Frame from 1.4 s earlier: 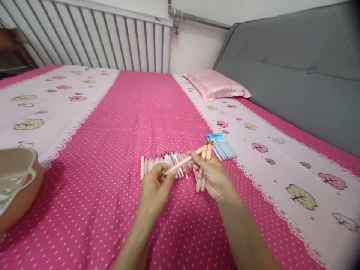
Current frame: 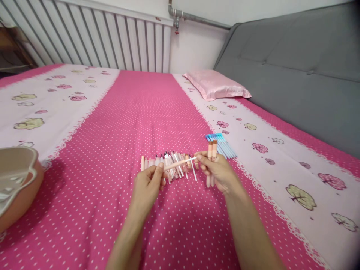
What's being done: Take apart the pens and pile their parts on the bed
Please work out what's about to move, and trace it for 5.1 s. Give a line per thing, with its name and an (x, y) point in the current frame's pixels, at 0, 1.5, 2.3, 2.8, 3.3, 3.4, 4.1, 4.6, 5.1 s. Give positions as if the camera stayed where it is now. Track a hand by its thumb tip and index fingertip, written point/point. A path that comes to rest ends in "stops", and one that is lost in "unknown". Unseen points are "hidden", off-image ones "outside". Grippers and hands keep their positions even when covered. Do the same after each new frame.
peach pen: (176, 164) (139, 166) stops
peach pen: (209, 164) (190, 167) (183, 165) (185, 168) (187, 160) (188, 158) (190, 157) (183, 168) (128, 161)
peach pen: (214, 164) (195, 171) (200, 165) (203, 168) (205, 167) (206, 167) (207, 166) (214, 164) (212, 162)
left hand: (164, 164)/(164, 179) (193, 181)/(190, 180) (189, 179)/(182, 178) (185, 175)/(188, 186) (184, 175)/(177, 170) (179, 169)/(178, 174) (175, 167)/(175, 177) (173, 166)/(174, 183) (130, 162)/(133, 167)
right hand: (198, 155)/(198, 156) (188, 153)/(179, 158) (180, 163)/(182, 165) (184, 161)/(185, 165) (191, 156)/(186, 155) (193, 156)/(187, 153) (195, 154)/(190, 152) (207, 146)/(203, 147) (203, 148)/(203, 152)

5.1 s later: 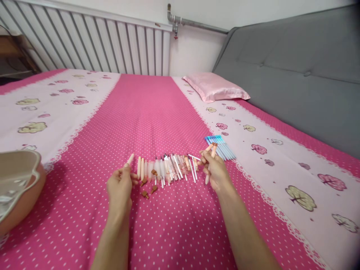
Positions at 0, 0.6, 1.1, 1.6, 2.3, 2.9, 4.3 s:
peach pen: (128, 164) (136, 167) (130, 168) (130, 172) stops
peach pen: (211, 164) (209, 167) (211, 166) (187, 167) (188, 165) (187, 161) (179, 165)
left hand: (130, 165)/(133, 170) (139, 173)/(139, 187) (142, 164)/(139, 186) (187, 183)/(182, 186) (186, 179)/(189, 197) (181, 175)/(178, 177) (159, 165)/(159, 186)
right hand: (202, 149)/(202, 153) (196, 156)/(195, 160) (198, 156)/(199, 163) (189, 152)/(182, 159) (188, 154)/(176, 165) (191, 153)/(177, 154) (223, 141)/(212, 147)

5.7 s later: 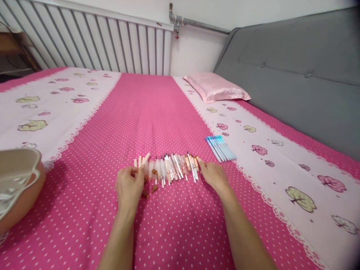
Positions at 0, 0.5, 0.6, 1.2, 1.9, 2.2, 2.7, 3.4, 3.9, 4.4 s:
peach pen: (143, 164) (129, 165) (130, 166) (130, 166) hidden hidden hidden hidden hidden hidden
bunch of blue pens: (220, 149) (220, 148) (220, 148) (218, 144) (187, 153) (170, 153) (160, 163) (191, 162) (161, 163) (174, 170)
left hand: (143, 167)/(142, 177) (131, 166)/(129, 176) (134, 168)/(128, 178) (136, 168)/(126, 173) (134, 168)/(127, 171) (135, 168)/(129, 168) (158, 165)/(159, 159) (170, 170)/(164, 160) (176, 167)/(175, 164) (180, 172)/(182, 166)
right hand: (200, 158)/(202, 173) (217, 156)/(233, 150) (214, 155)/(236, 150) (216, 153)/(227, 149) (210, 155)/(204, 153) (201, 144)/(196, 150) (196, 152)/(192, 158) (203, 173)/(203, 169) (160, 192)/(160, 167) (178, 166)/(168, 171)

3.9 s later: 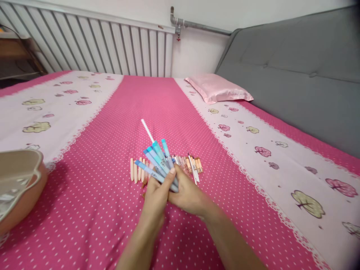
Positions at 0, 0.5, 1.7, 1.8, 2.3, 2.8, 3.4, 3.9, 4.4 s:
bunch of blue pens: (160, 165) (174, 172) (219, 162) (214, 170) (206, 187) stops
blue pen: hidden hidden (171, 176) (171, 176) (179, 178) (193, 164) (190, 163) (186, 163) (185, 163)
blue pen: hidden hidden (159, 179) (160, 179) (168, 183) (166, 184) (159, 168) (155, 167) (151, 165)
blue pen: hidden hidden (159, 162) (160, 162) (171, 165) (170, 166) (162, 153) (152, 156) (149, 154)
left hand: (177, 169)/(176, 166) (181, 175)/(183, 168) (171, 169)/(173, 169) (173, 169)/(174, 168) (183, 174)/(183, 177) (183, 178)/(183, 176) (174, 169)/(173, 178) (174, 170)/(167, 165) (166, 163)/(165, 173)
right hand: (160, 194)/(160, 169) (179, 168)/(169, 173) (214, 165)/(220, 175) (210, 169)/(217, 178) (203, 165)/(206, 168) (192, 158)/(192, 164) (190, 161)/(190, 162) (190, 162)/(189, 158) (189, 163)/(187, 159)

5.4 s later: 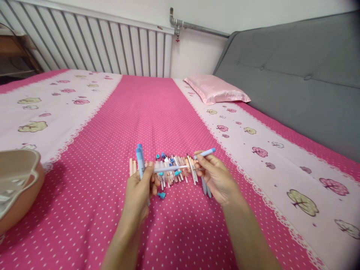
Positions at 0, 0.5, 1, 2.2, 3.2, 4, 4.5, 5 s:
blue pen: (166, 169) (164, 170) (150, 163) (147, 161) stops
blue pen: (141, 167) (138, 167) (136, 166) (183, 172) (186, 163) (186, 164) (172, 166) (156, 161)
blue pen: (141, 151) (137, 151) (132, 162) (168, 169) (156, 164) (157, 164) (153, 163) (137, 162)
left hand: (155, 162)/(153, 179) (152, 163)/(149, 178) (146, 165)/(144, 178) (182, 181)/(174, 181) (173, 172)/(168, 169) (173, 172)/(168, 173) (161, 164)/(162, 178) (148, 163)/(148, 176)
right hand: (199, 155)/(197, 155) (186, 162)/(185, 165) (194, 160)/(195, 166) (186, 162)/(188, 166) (192, 160)/(190, 159) (192, 159)/(190, 159) (209, 149)/(206, 153) (218, 146)/(215, 151)

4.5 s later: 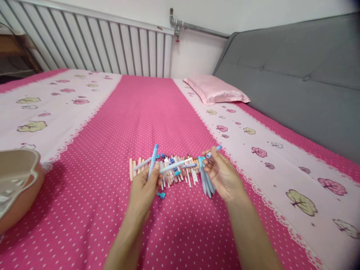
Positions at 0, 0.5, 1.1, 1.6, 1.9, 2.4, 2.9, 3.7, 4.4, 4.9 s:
blue pen: (172, 166) (155, 161) (151, 168) (140, 170) stops
blue pen: (153, 163) (137, 163) (145, 166) (159, 166) (177, 174) (187, 165) (183, 165) (186, 163) (170, 168) (150, 168)
left hand: (161, 165)/(162, 178) (148, 163)/(148, 176) (157, 170)/(149, 173) (168, 173)/(164, 174) (179, 181)/(178, 183) (176, 173)/(175, 184) (175, 174)/(169, 171) (168, 168)/(167, 179) (153, 163)/(154, 185) (154, 170)/(148, 183)
right hand: (209, 149)/(205, 153) (217, 146)/(214, 151) (186, 161)/(184, 164) (186, 168)/(191, 174) (178, 172)/(175, 170) (188, 161)/(187, 164) (190, 160)/(187, 159) (192, 160)/(189, 158) (208, 150)/(206, 157) (189, 157)/(188, 162)

